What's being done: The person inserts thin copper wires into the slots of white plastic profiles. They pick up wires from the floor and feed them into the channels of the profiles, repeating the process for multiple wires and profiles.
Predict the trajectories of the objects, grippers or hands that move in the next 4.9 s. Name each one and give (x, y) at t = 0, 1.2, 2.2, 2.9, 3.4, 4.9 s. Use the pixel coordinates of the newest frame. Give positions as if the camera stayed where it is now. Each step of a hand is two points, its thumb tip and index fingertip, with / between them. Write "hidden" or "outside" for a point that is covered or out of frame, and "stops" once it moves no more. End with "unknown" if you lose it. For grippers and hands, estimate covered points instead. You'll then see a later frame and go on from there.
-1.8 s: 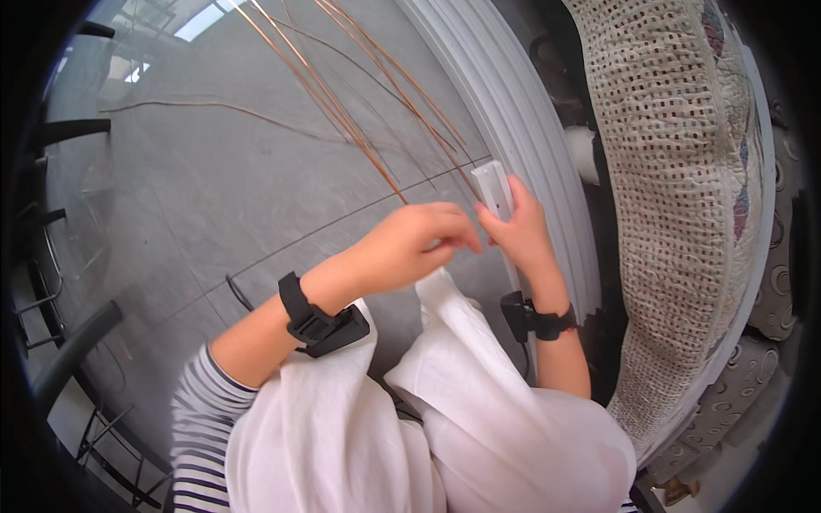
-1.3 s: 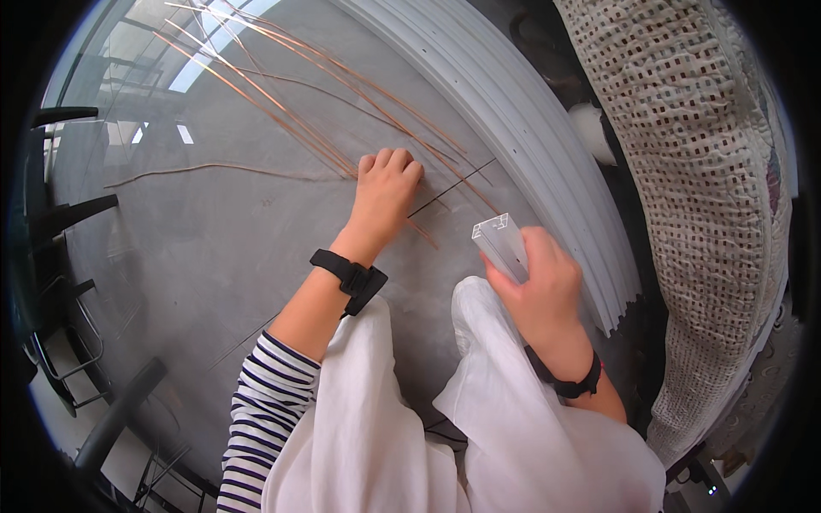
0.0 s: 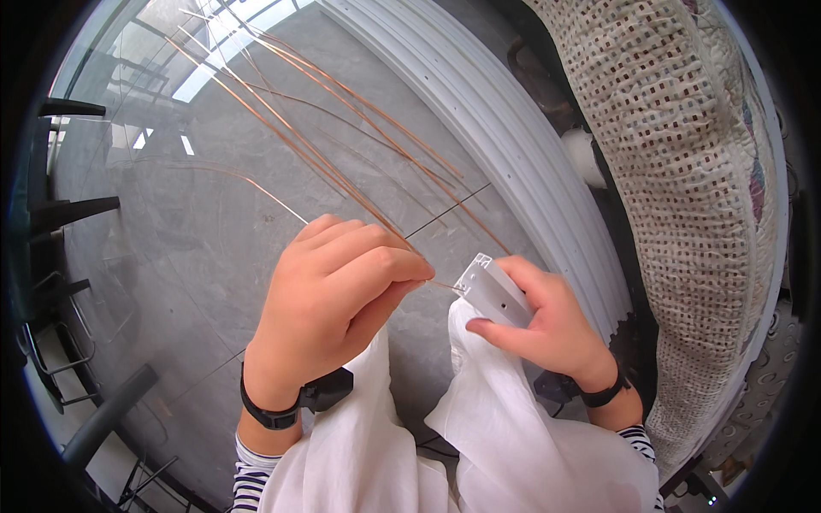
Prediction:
white plastic profile: (498, 296) (455, 278) (458, 283) (460, 283) (452, 287) (474, 296)
thin copper wire: (267, 192) (267, 198) (249, 180) (244, 178) (252, 171) (331, 171)
left hand: (404, 277)/(416, 277) (397, 251)/(401, 249) (402, 256)/(406, 254) (402, 254)/(400, 259) (402, 260)/(404, 262) (440, 257)/(448, 265)
right hand: (474, 326)/(480, 276) (454, 297)/(445, 258) (459, 280)/(444, 266) (460, 283)/(445, 264) (455, 292)/(441, 271) (468, 277)/(458, 263)

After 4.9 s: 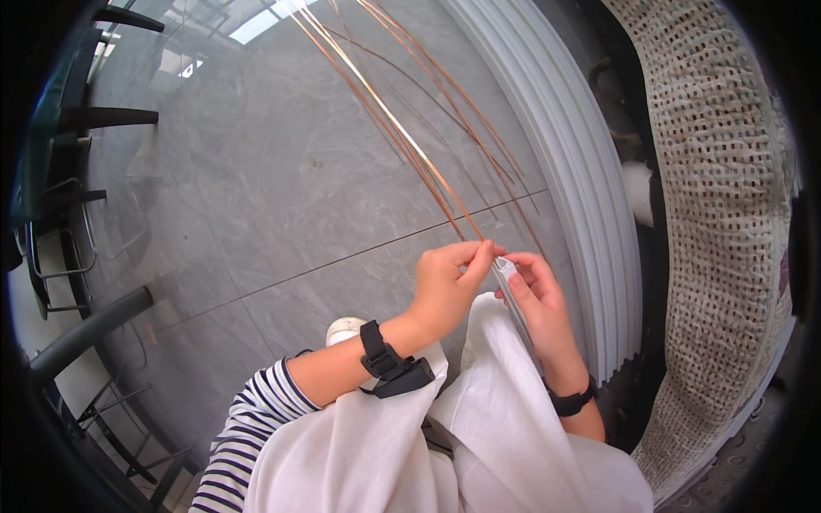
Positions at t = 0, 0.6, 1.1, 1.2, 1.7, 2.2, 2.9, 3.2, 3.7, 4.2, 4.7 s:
white plastic profile: (512, 294) (507, 295) (507, 287) (507, 284) (501, 281) (507, 272) (506, 275) (505, 273) (505, 272) stops
thin copper wire: (400, 131) (395, 126) (416, 120) (419, 130) (405, 130) (423, 132) (422, 133) (426, 133) (419, 133) (424, 138) (425, 150)
left hand: (488, 247)/(491, 257) (434, 170)/(429, 172) (489, 246)/(482, 242) (476, 222)/(471, 216) (445, 179)/(440, 177) (461, 187)/(455, 190) (471, 210)/(459, 211) (486, 235)/(474, 240) (450, 167)/(441, 170) (467, 197)/(454, 199) (474, 220)/(462, 224)

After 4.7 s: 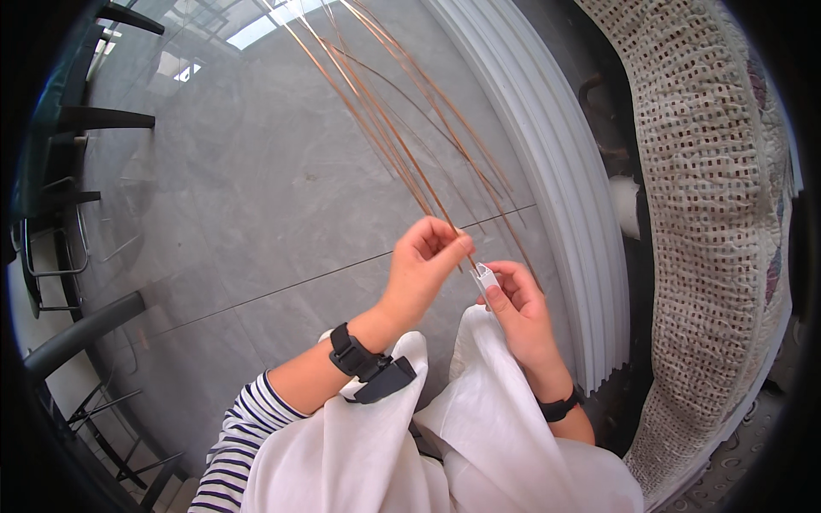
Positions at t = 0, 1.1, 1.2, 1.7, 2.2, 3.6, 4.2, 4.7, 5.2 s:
thin copper wire: (417, 167) (428, 187) (429, 185) (428, 205) (434, 217) (445, 235) (458, 255) (467, 266) hidden
left hand: (463, 235)/(451, 239) (473, 251)/(459, 258) (471, 246)/(459, 250) (419, 176)/(412, 184) (422, 188)/(412, 200) (434, 203)/(420, 212) (455, 240)/(434, 246) (463, 257)/(448, 261) (398, 197)/(387, 192)
right hand: (485, 287)/(484, 268) (485, 287)/(483, 270) (486, 285)/(483, 267) (483, 289)/(480, 272) (480, 291)/(478, 274) (484, 299)/(483, 279) (483, 302)/(485, 282) (480, 302)/(483, 278) (508, 363)/(523, 351)

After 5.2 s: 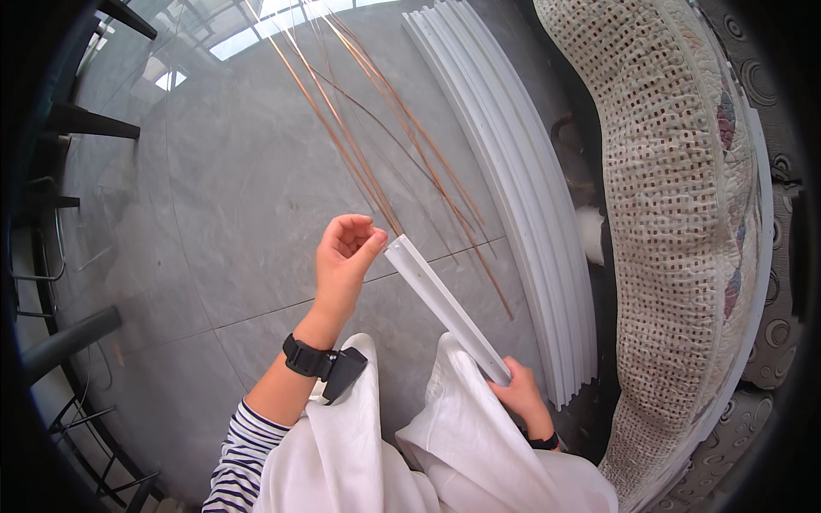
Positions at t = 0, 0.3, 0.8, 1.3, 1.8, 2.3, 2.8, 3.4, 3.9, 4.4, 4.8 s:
white plastic profile: (452, 312) (477, 333) (474, 331) (465, 334) (462, 329) (468, 312) (452, 308) (444, 304) (437, 306) stops
left hand: (381, 231)/(371, 225) (428, 260)/(415, 255) (412, 241)/(423, 248) (397, 245)/(446, 257) (391, 238)/(446, 241) (401, 214)/(404, 217) (388, 198)/(388, 205) (384, 203)/(386, 206) (372, 203)/(373, 209) (364, 202)/(366, 206) (366, 209)/(368, 212)
right hand: (481, 382)/(495, 370) (493, 390)/(508, 387) (492, 394)/(510, 392) (489, 391)/(506, 389) (486, 388)/(505, 388) (489, 380)/(508, 381) (486, 382)/(495, 370) (476, 380)/(483, 364) stops

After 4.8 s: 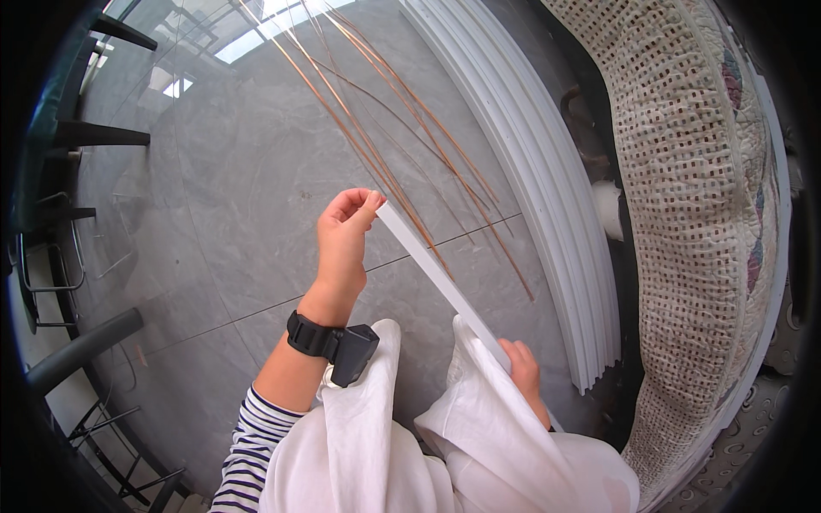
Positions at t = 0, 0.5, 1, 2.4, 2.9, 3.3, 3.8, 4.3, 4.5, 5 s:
white plastic profile: (449, 287) (464, 281) (425, 287) (561, 172) (560, 175) hidden hidden hidden hidden hidden
white plastic profile: hidden hidden hidden hidden hidden hidden (763, 342) (775, 294) (781, 267) (769, 303)
left hand: (374, 192)/(377, 195) (389, 193)/(407, 195) (277, 159)/(300, 153) (362, 207)/(374, 199) (363, 209)/(374, 201) (376, 210)/(385, 203) (397, 200)/(406, 194) (382, 217)/(393, 207) (396, 227)/(408, 212) (403, 233)/(420, 224)
right hand: (498, 359)/(499, 343) (502, 355)/(511, 341) (543, 407)/(561, 399) (596, 288)/(614, 276) (590, 279)/(609, 269) (705, 425)/(729, 417) (740, 386)/(757, 374) (738, 366)/(752, 350) (756, 323)/(773, 301) (668, 428)/(693, 418)

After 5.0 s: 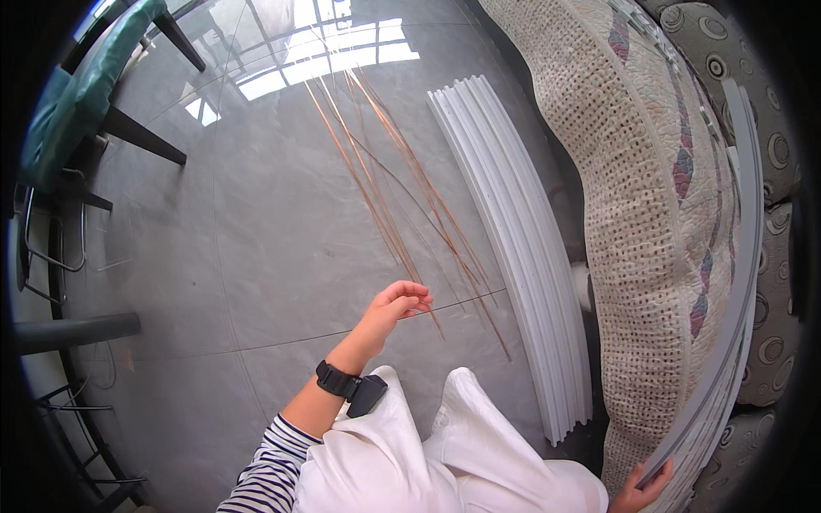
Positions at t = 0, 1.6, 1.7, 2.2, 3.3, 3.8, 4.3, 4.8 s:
white plastic profile: (727, 346) (483, 374) (483, 375) (492, 371) (497, 374) (490, 379) (486, 378) (485, 374)
thin copper wire: (361, 186) (364, 196) (364, 198) (364, 208) (390, 238) (399, 238) (390, 244) (412, 257)
left hand: (413, 296)/(427, 290) (424, 307)/(433, 307) (425, 307)/(434, 308) (431, 315)/(435, 316) (467, 334)/(475, 334) (467, 346)/(473, 343) (415, 237)/(411, 235) (468, 332)/(467, 335)
right hand: (635, 462)/(661, 453) (474, 386)/(492, 386) (475, 385)/(492, 386) (482, 383)/(493, 370) (488, 396)/(487, 377) (483, 399)/(479, 384) (480, 401)/(475, 387) (477, 393)/(475, 380)

